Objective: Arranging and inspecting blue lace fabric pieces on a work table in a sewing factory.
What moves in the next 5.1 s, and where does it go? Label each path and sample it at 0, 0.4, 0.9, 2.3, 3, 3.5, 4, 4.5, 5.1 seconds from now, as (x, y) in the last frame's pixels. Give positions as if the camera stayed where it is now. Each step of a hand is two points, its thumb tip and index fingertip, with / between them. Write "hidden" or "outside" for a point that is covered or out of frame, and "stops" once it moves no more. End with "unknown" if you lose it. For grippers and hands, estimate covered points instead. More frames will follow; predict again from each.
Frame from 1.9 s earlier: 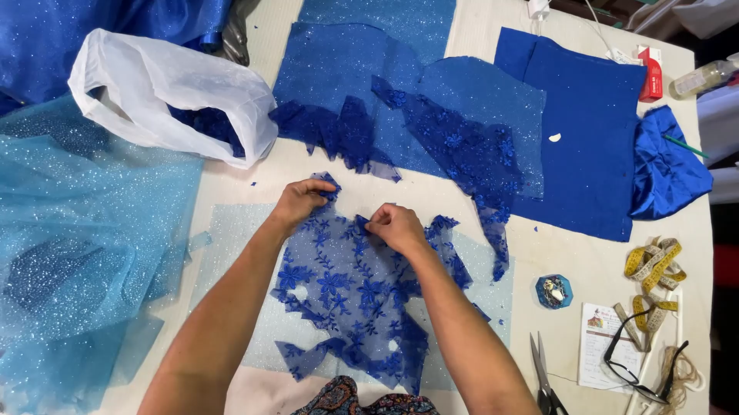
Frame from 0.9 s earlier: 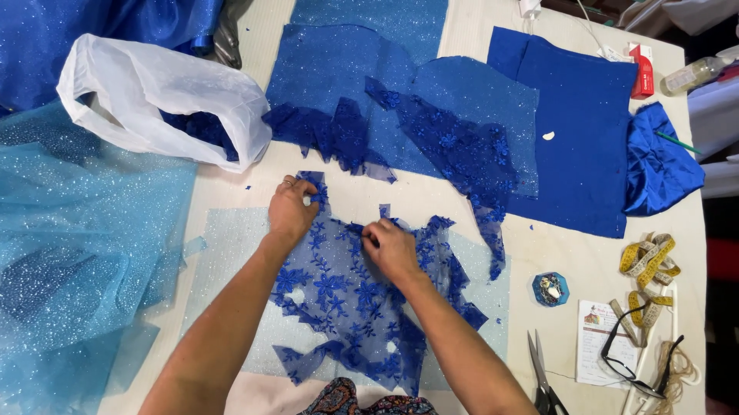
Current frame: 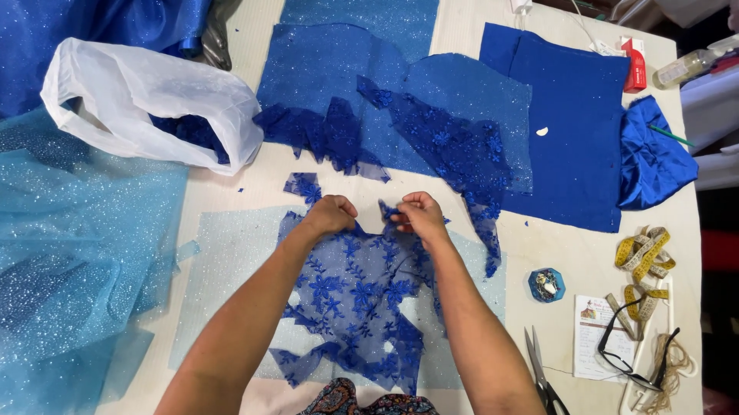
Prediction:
royal blue floral lace piece with cut-outs: (356, 294) (356, 294) (354, 294) (371, 300) (363, 285) (365, 284) (356, 289) (351, 287) (345, 289)
left hand: (353, 228)/(356, 218) (354, 233)/(351, 233) (353, 206)/(354, 201) (394, 269)/(384, 234) (331, 253)/(320, 227) (336, 257)/(318, 225) (322, 204)/(302, 187) (318, 194)/(313, 189) (316, 188)/(315, 183)
right hand: (398, 208)/(402, 200) (386, 240)/(387, 234) (368, 263)/(369, 255) (435, 239)/(447, 236) (438, 242)/(440, 242) (434, 234)/(442, 233) (398, 217)/(407, 209) (392, 215)/(402, 204) (351, 239)/(350, 236)

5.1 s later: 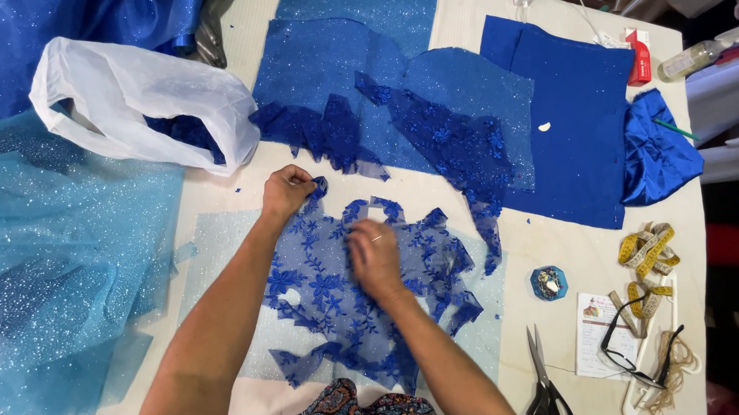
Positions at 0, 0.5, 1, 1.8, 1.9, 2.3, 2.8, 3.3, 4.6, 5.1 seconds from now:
royal blue floral lace piece with cut-outs: (344, 290) (365, 279) (375, 280) (366, 286) (366, 286) (370, 297) (370, 299) (371, 302) (368, 299) (371, 271)
left hand: (315, 188)/(313, 182) (311, 184)/(311, 181) (310, 192)/(304, 170) (362, 252)/(354, 221) (359, 248)/(350, 221) (399, 266)/(396, 238) (412, 252)/(402, 221) (415, 267)/(416, 244) (427, 256)/(432, 227) (384, 320)/(393, 301)
right hand: (349, 239)/(349, 236) (303, 269)/(310, 233) (308, 261)/(322, 226) (402, 239)/(400, 227) (425, 233)/(423, 225) (436, 223)/(456, 213) (436, 224)/(448, 223) (434, 221)/(451, 213) (456, 218)/(461, 199) (477, 342)/(490, 330)

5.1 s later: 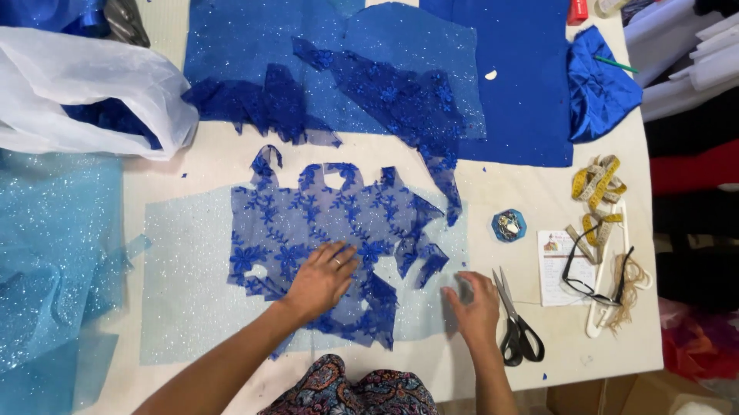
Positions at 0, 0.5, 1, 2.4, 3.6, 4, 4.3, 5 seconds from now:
royal blue floral lace piece with cut-outs: (335, 236) (328, 246) (331, 259) (328, 256) (326, 249) (326, 249) (327, 249) (327, 255)
left hand: (353, 281)/(361, 262) (373, 304)/(373, 270) (301, 335)/(308, 308) (288, 302)/(289, 303) (282, 295)/(279, 297) (282, 295)/(278, 299) (283, 297)/(279, 300) (289, 328)/(286, 325)
right hand: (447, 289)/(458, 276) (473, 307)/(479, 301) (381, 313)/(387, 306) (370, 303)/(371, 294) (342, 337)/(338, 319) (380, 351)/(371, 342) (421, 339)/(416, 328) (345, 333)/(352, 327)

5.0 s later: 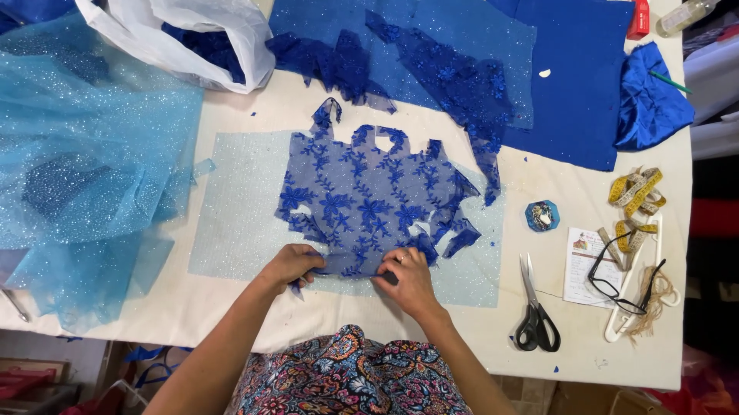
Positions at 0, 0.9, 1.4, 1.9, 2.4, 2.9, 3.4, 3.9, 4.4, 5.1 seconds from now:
left hand: (325, 265)/(321, 264) (314, 280)/(308, 270) (271, 287)/(267, 292) (305, 242)/(310, 237) (305, 242)/(311, 232) (300, 248)/(310, 245) (271, 263)/(277, 265) (374, 204)/(374, 184) (349, 181)/(331, 146) (357, 176)/(344, 144)
right hand: (374, 279)/(382, 275) (378, 299)/(383, 290) (385, 291)/(394, 275) (384, 279)/(386, 277) (337, 244)/(328, 233) (332, 250)/(323, 235) (346, 238)/(338, 226) (378, 189)/(383, 168) (365, 198)/(384, 165) (367, 184)/(378, 160)

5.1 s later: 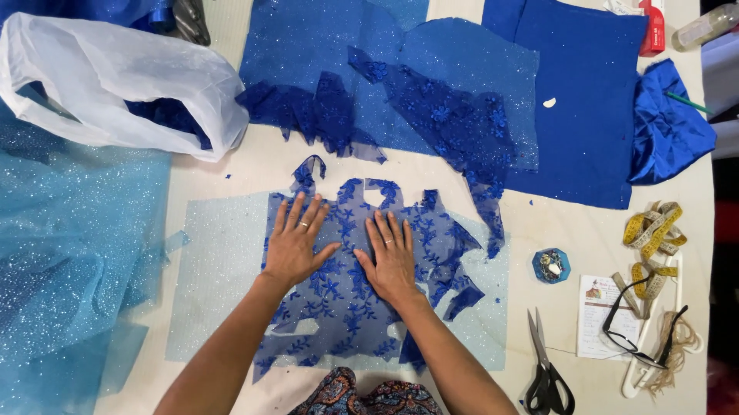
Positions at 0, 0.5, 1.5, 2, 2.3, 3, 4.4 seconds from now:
royal blue floral lace piece with cut-outs: (350, 272) (352, 273) (373, 263) (373, 265) (371, 265) (368, 276) (357, 269)
pale blue glitter tulle panel: (216, 265) (216, 265) (216, 265) (216, 265) (216, 265) (261, 252) (226, 265)
left hand: (342, 245)/(327, 206) (307, 214)/(293, 191) (301, 211)/(297, 204) (292, 223)/(295, 209) (295, 170)/(296, 164) (355, 224)/(357, 208) (205, 226)/(200, 223)
right hand: (354, 251)/(366, 221) (384, 240)/(402, 214) (299, 248)/(304, 218) (297, 249)/(304, 219) (297, 248)/(301, 216) (367, 240)/(371, 221) (315, 266)/(316, 238)

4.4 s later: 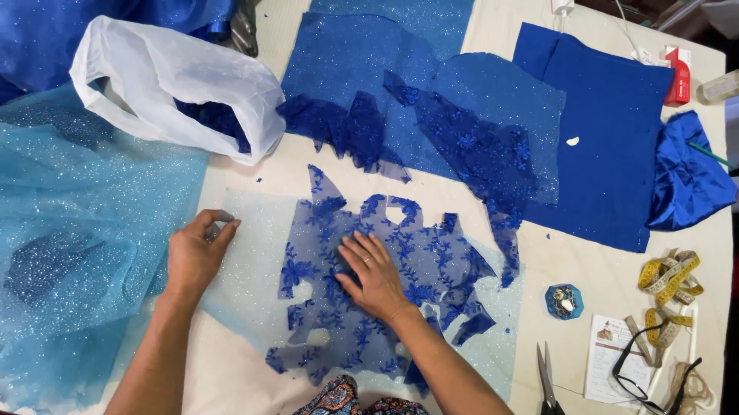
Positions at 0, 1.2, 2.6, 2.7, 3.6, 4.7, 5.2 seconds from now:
left hand: (235, 225)/(231, 221) (324, 160)/(321, 154) (298, 149)/(298, 129) (301, 157)/(307, 143) (446, 289)/(447, 248) (433, 284)/(431, 248) (383, 269)/(378, 229)
right hand: (335, 275)/(338, 248) (309, 263)/(315, 224) (311, 262)/(316, 226) (332, 252)/(331, 226) (451, 224)/(458, 221) (469, 224)/(471, 204) (379, 265)/(394, 233)

